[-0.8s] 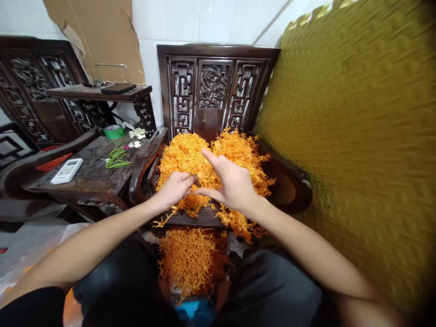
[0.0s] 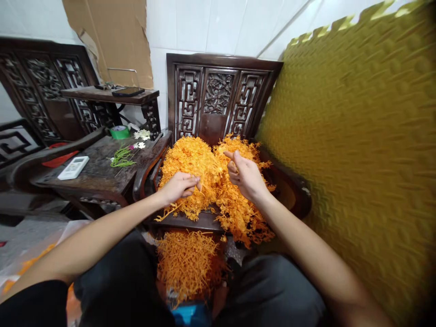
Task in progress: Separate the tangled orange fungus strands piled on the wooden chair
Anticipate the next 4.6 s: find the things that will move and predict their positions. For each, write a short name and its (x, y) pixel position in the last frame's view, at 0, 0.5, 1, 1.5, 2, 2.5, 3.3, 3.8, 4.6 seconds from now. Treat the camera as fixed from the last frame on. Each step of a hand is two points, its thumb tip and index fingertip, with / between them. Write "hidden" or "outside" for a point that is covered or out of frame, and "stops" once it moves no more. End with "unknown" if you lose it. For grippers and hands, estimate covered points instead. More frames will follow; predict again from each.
orange branching sprig: (187, 197) (191, 203) (199, 204) (201, 207) (202, 207) (200, 212) (199, 223) (191, 205) (182, 204)
left hand: (202, 179)/(200, 191) (201, 195)/(195, 205) (197, 197)/(183, 203) (195, 202)/(182, 207) (197, 208)/(184, 212) (194, 204)/(185, 211) (193, 211)/(181, 218) (192, 196)/(182, 204) (189, 193)/(178, 201)
right hand: (230, 153)/(222, 158) (234, 157)/(231, 155) (211, 182)/(215, 189) (219, 166)/(219, 174) (221, 160)/(229, 173) (204, 187)/(201, 192) (237, 159)/(240, 166) (210, 184)/(205, 187) (211, 178)/(210, 186)

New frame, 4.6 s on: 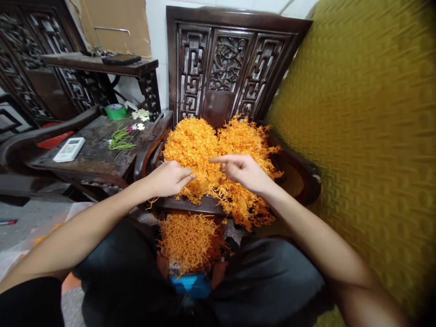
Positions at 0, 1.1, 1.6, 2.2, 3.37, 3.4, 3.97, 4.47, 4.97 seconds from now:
orange branching sprig: (185, 188) (161, 187) (159, 184) (166, 146) (141, 115) (142, 114) (126, 124) (193, 193) hidden
left hand: (193, 177)/(181, 185) (191, 168)/(185, 178) (189, 159)/(183, 167) (178, 141)/(173, 148) (144, 108)/(148, 126) (146, 110)/(150, 128) (132, 125)/(135, 139) (181, 182)/(183, 190) (201, 239)/(202, 230)
right hand: (220, 162)/(217, 170) (221, 159)/(224, 167) (241, 147)/(240, 150) (217, 194)/(229, 202) (200, 196)/(193, 196) (199, 187)/(195, 187) (178, 140)/(185, 127) (194, 131)/(196, 115) (243, 206)/(244, 198)

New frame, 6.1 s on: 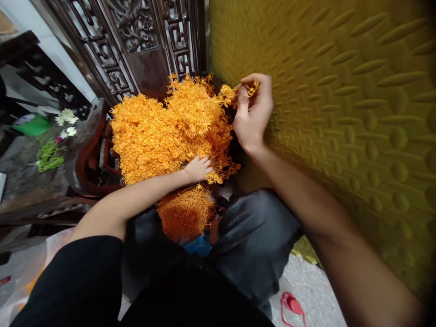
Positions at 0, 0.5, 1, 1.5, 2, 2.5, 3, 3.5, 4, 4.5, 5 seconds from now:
orange branching sprig: (233, 94) (213, 106) (209, 109) (214, 114) (227, 129) (230, 134) (223, 150) (222, 159) (242, 162) (306, 191) (125, 169)
left hand: (207, 178)/(213, 169) (230, 174)/(225, 158) unknown
right hand: (244, 91)/(236, 82) (210, 101)/(209, 93) (211, 109)/(209, 104) (221, 119)/(214, 99) (226, 133)/(224, 135) (232, 132)/(232, 134) (225, 156)/(225, 148) (223, 152)/(225, 153) (253, 191)/(253, 199) (308, 217)/(301, 210) (138, 182)/(151, 180)

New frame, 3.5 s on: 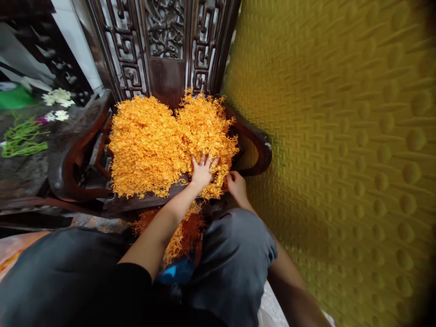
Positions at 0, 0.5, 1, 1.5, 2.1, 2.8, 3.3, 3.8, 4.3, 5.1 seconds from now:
orange branching sprig: (223, 179) (247, 187) (333, 239) (143, 182) (90, 174) (110, 188) (114, 197) (117, 193) (122, 183) (122, 153)
left hand: (213, 172)/(218, 157) (214, 173)/(215, 162) (210, 196)/(218, 177) (138, 141)/(145, 137) (103, 160)/(105, 150) (110, 192)/(114, 182) (114, 190)/(109, 202) (120, 179)/(116, 190) (128, 171)/(120, 184) (114, 132)/(124, 142)
right hand: (227, 172)/(226, 173) (256, 220)/(253, 227) (334, 267)/(328, 258) (154, 199)/(165, 197) (113, 114)/(113, 115) (120, 148)/(115, 150) (150, 139)/(142, 142) (166, 131)/(164, 145) (128, 156)/(131, 168) (160, 115)/(152, 114)

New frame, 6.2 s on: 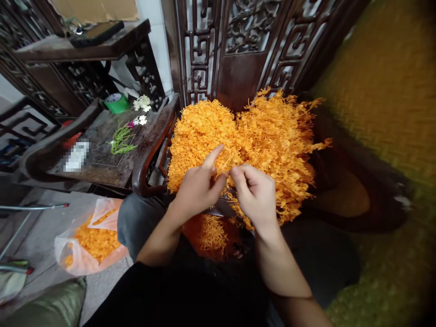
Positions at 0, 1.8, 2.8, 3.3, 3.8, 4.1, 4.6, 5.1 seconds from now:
orange branching sprig: (226, 177) (210, 179) (205, 183) (217, 177) (211, 176) (217, 184) (227, 187) (208, 192)
left hand: (225, 176)/(223, 149) (216, 172)/(211, 148) (210, 163)/(204, 144) (218, 164)/(204, 152) (205, 162)/(180, 151) (216, 176)/(204, 154) (223, 193)/(232, 174) (212, 186)/(208, 156)
right hand: (233, 171)/(230, 181) (273, 163)/(271, 169) (248, 193)/(242, 195) (229, 177)/(226, 171) (232, 170)/(230, 176) (263, 171)/(255, 161) (229, 194)/(221, 185) (255, 174)/(248, 165)

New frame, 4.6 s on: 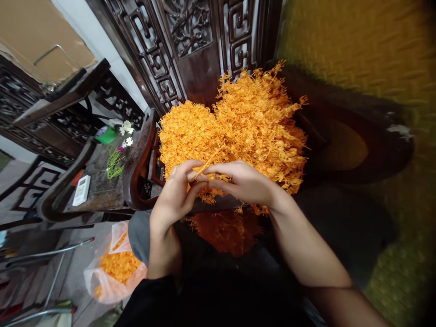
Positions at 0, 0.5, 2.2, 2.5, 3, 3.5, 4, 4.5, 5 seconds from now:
orange branching sprig: (203, 177) (186, 187) (185, 181) (183, 178) (181, 168) (175, 168) (175, 175) (154, 164) (155, 160)
left hand: (203, 184)/(200, 163) (188, 180)/(176, 153) (187, 174)/(172, 151) (184, 170)/(169, 147) (168, 157)/(151, 147) (176, 160)/(163, 145) (182, 172)/(170, 150) (155, 165)/(145, 152) (155, 150)/(154, 148)
right hand: (207, 183)/(200, 177) (220, 156)/(216, 150) (284, 119)/(264, 129) (233, 144)/(225, 141) (219, 158)/(218, 166) (208, 161)/(199, 155) (204, 166)/(203, 168) (216, 158)/(213, 162) (205, 169)/(208, 169)

